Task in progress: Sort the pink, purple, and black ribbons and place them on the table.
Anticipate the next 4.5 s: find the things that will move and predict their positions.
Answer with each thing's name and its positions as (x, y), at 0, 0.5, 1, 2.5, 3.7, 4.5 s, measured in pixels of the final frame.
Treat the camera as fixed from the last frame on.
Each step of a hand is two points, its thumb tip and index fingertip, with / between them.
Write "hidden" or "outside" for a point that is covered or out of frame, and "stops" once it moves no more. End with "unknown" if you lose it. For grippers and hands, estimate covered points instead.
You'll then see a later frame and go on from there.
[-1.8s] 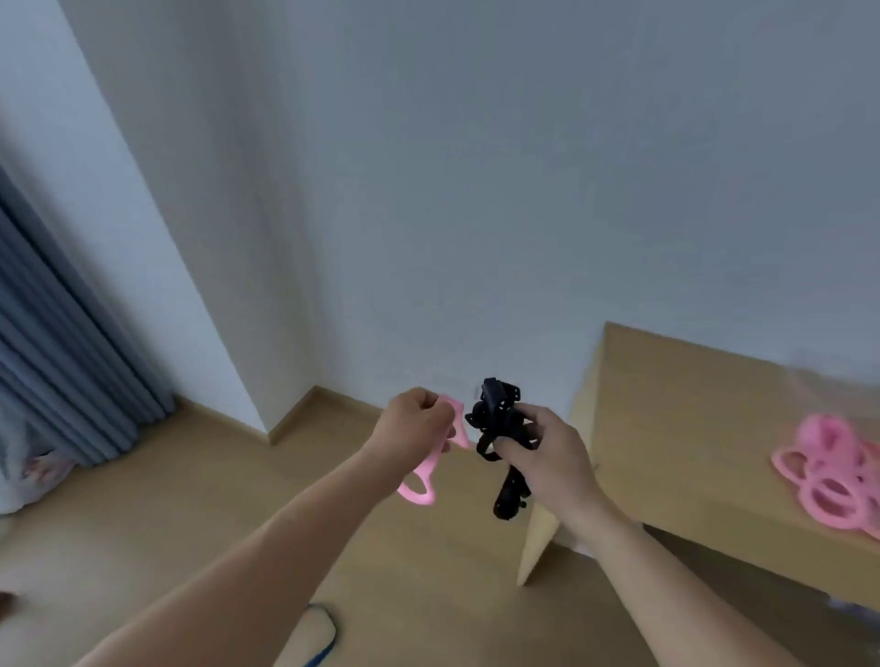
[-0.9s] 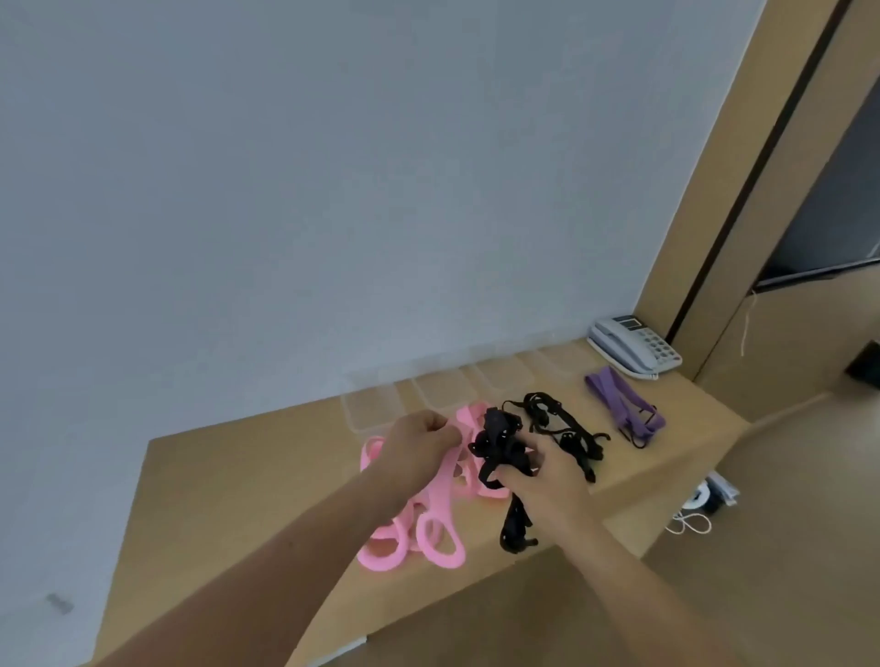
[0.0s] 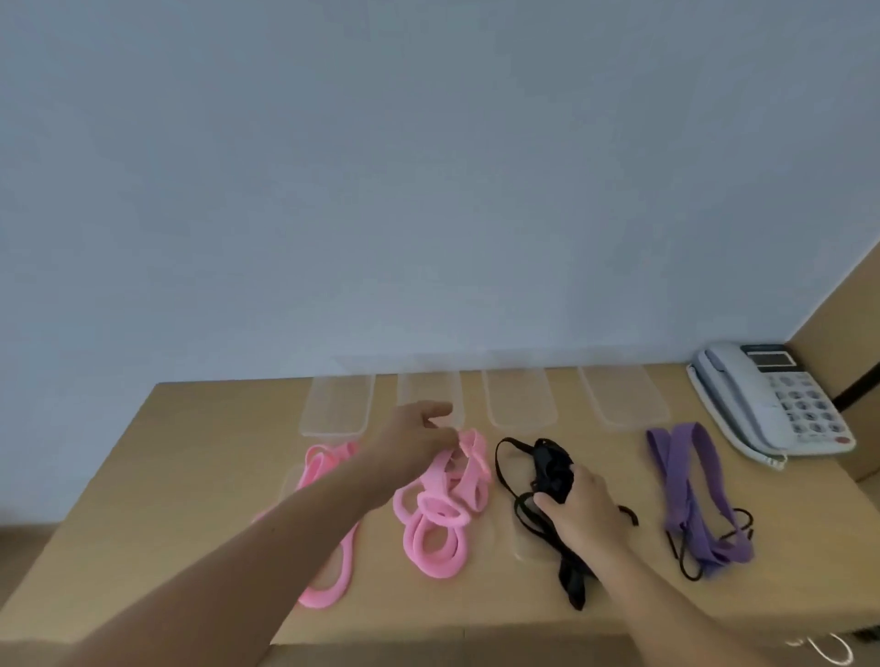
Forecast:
pink resistance band with loop handles: (440, 481) (462, 477) (413, 487) (380, 556) hidden hidden
left hand: (449, 442)/(450, 416) (460, 417)/(474, 417) (393, 459)/(388, 436) outside unknown
right hand: (536, 489)/(570, 468) (442, 510)/(448, 432) (418, 501)/(422, 491) outside/(100, 613) outside outside

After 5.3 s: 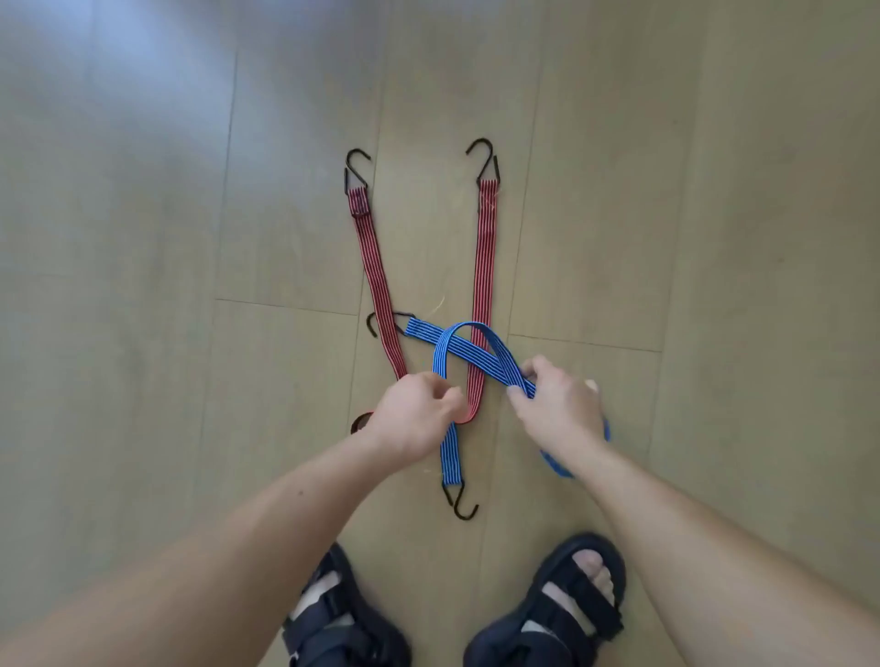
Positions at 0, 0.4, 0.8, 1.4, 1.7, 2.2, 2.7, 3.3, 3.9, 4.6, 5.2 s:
blue striped bungee strap: (481, 360) (369, 362) (275, 370) (298, 401) (255, 417) hidden hidden hidden hidden hidden hidden
red striped bungee strap: (480, 309) (480, 309) (475, 310) (411, 324) (428, 290) hidden hidden hidden hidden hidden hidden
left hand: (456, 389)/(452, 400) (342, 351)/(348, 348) (216, 341)/(218, 346) (232, 391)/(248, 397) (159, 376)/(198, 389) unknown
right hand: (515, 381)/(520, 378) (409, 367)/(401, 356) (384, 350)/(476, 316) (402, 355)/(419, 334) (467, 296)/(449, 286) unknown

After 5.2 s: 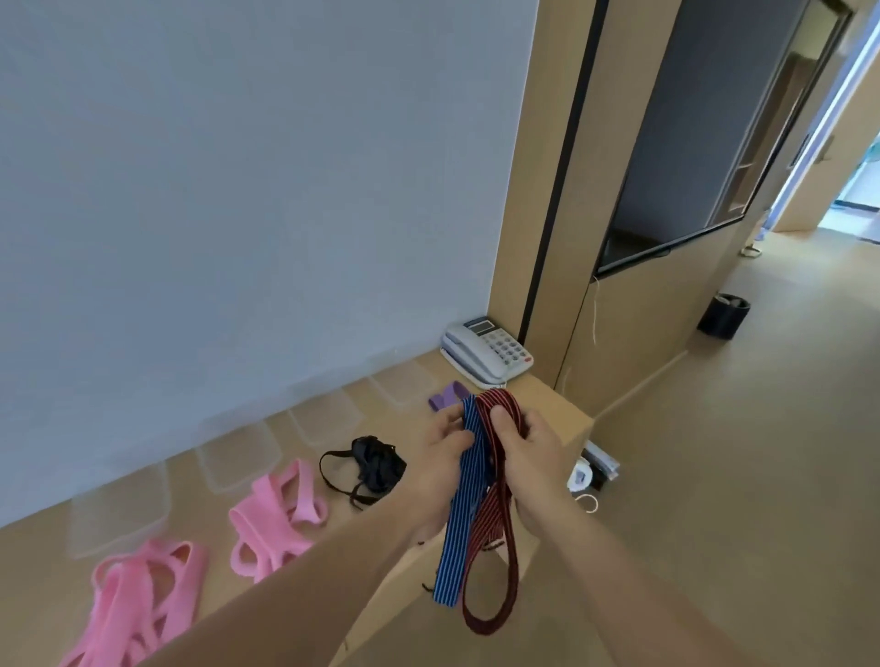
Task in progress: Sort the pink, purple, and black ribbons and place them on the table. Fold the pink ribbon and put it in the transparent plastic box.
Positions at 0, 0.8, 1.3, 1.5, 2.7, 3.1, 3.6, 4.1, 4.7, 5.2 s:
blue striped bungee strap: (466, 488) (486, 411) (470, 395) (474, 418) (451, 392) stops
red striped bungee strap: (495, 502) (510, 406) (491, 389) (496, 409) (467, 376) stops
pink resistance band with loop handles: (124, 605) (124, 605) (124, 605) (124, 605) (124, 605) (124, 605) (124, 605) (113, 656) (99, 628) outside
left hand: (468, 437)/(485, 410) (471, 374)/(481, 356) (458, 359)/(451, 346) (466, 379)/(447, 362) (415, 427)/(391, 405) (194, 590)/(153, 559) outside outside (9, 594)/(18, 629) outside
right hand: (497, 404)/(493, 408) (479, 346)/(483, 364) (464, 338)/(467, 352) (467, 368)/(467, 373) (426, 397)/(413, 390) (252, 526)/(236, 510) (117, 666)/(131, 661) outside (47, 573)/(42, 560) outside

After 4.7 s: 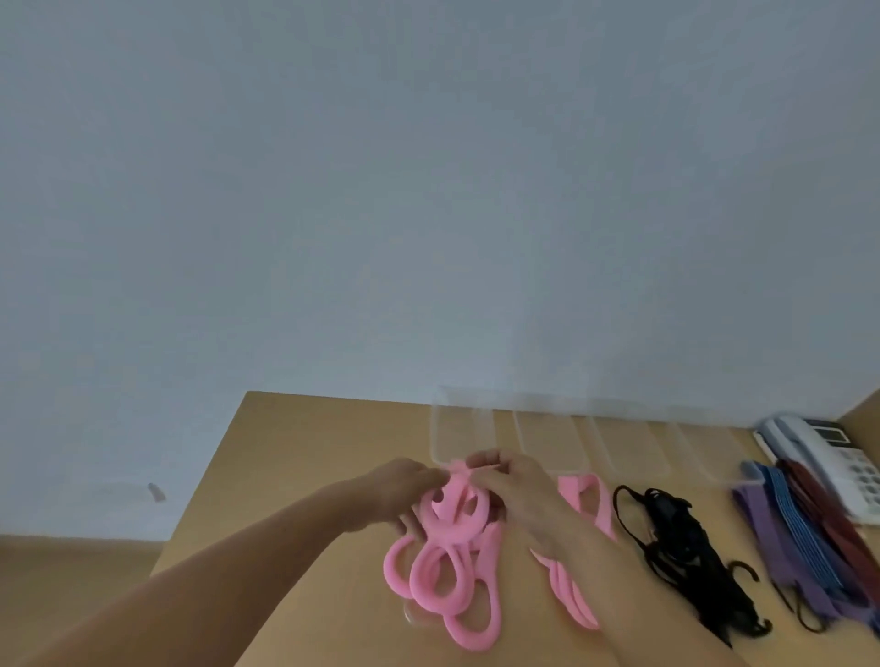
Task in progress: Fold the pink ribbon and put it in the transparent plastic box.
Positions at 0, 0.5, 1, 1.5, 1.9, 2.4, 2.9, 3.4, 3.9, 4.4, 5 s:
pink resistance band with loop handles: (448, 529) (427, 483) (442, 441) (462, 431) (489, 424) (479, 428) (479, 434) (493, 439) (480, 429) (481, 433) (475, 419)
left hand: (443, 481)/(438, 509) (460, 389)/(451, 420) (428, 352)/(448, 391) (491, 405)/(485, 397) (496, 338)/(512, 379) (495, 349)/(504, 377) (513, 363)/(509, 372) (518, 412)/(508, 344) (509, 388)/(501, 377) (505, 368)/(495, 367) (505, 383)/(478, 346)
right hand: (473, 484)/(467, 469) (471, 428)/(461, 425) (485, 331)/(463, 366) (507, 324)/(497, 317) (514, 338)/(513, 329) (524, 343)/(515, 348) (524, 346)/(517, 325) (533, 336)/(525, 337) (525, 354)/(523, 362) (523, 344)/(513, 363) (518, 363)/(512, 367)

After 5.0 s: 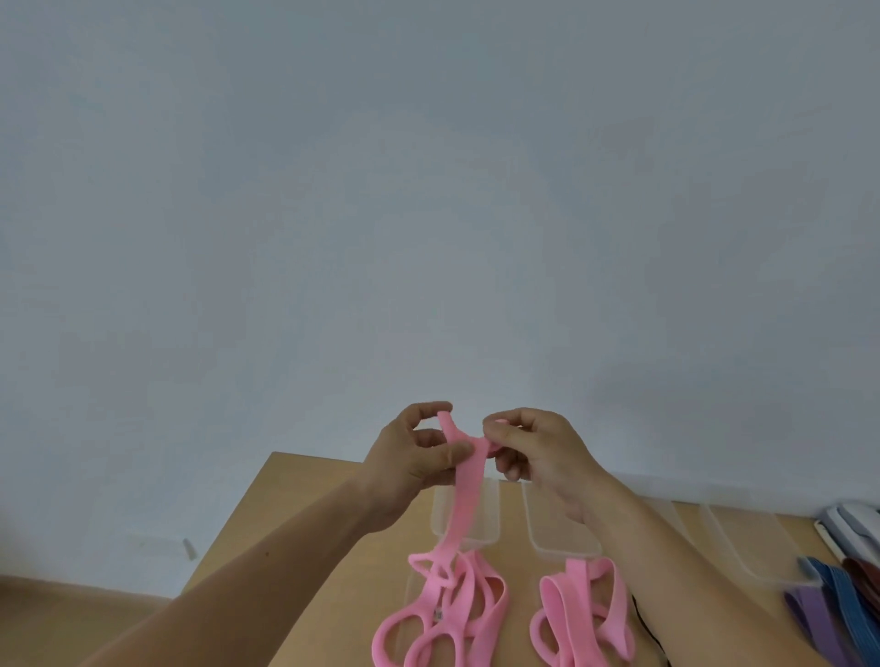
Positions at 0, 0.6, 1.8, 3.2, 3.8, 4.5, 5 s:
pink resistance band with loop handles: (465, 488) (480, 491) (486, 476) (474, 464) (482, 486) (493, 478) (488, 475)
left hand: (470, 450)/(452, 414) (488, 463)/(484, 478) (463, 443)/(466, 433) (460, 434)/(466, 446) (457, 436)/(457, 453) (468, 435)/(480, 439) (468, 429)/(485, 458)
right hand: (485, 431)/(482, 435) (493, 427)/(488, 444) (475, 450)/(478, 429) (474, 451)/(480, 416) (472, 450)/(480, 424) (478, 442)/(491, 406) (476, 445)/(482, 408)

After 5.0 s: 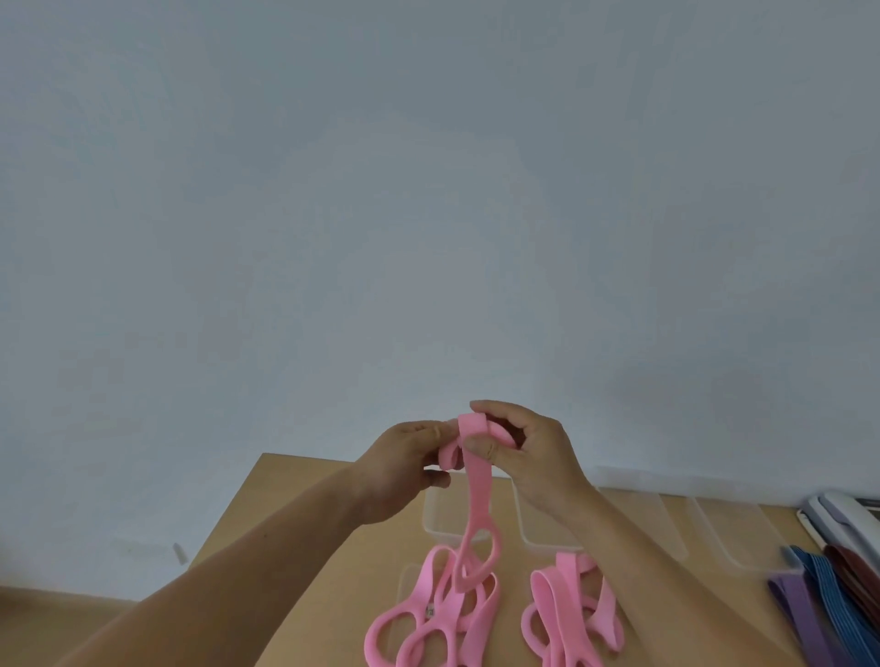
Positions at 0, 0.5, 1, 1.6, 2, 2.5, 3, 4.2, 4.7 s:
pink resistance band with loop handles: (477, 470) (464, 461) (466, 453) (467, 454) (470, 463) (459, 459) (465, 469) (453, 447) (460, 441)
left hand: (457, 426)/(473, 454) (473, 459)/(465, 425) (461, 452)/(465, 452) (470, 473)/(457, 399) (476, 467)/(472, 438) (458, 438)/(458, 468) (470, 465)/(462, 447) (443, 447)/(445, 461) (463, 457)/(461, 435)
right hand: (464, 441)/(471, 405) (465, 440)/(463, 429) (465, 457)/(469, 427) (470, 436)/(486, 456) (475, 426)/(479, 465) (466, 456)/(462, 416) (466, 456)/(463, 431) (455, 470)/(458, 424) (460, 451)/(471, 422)

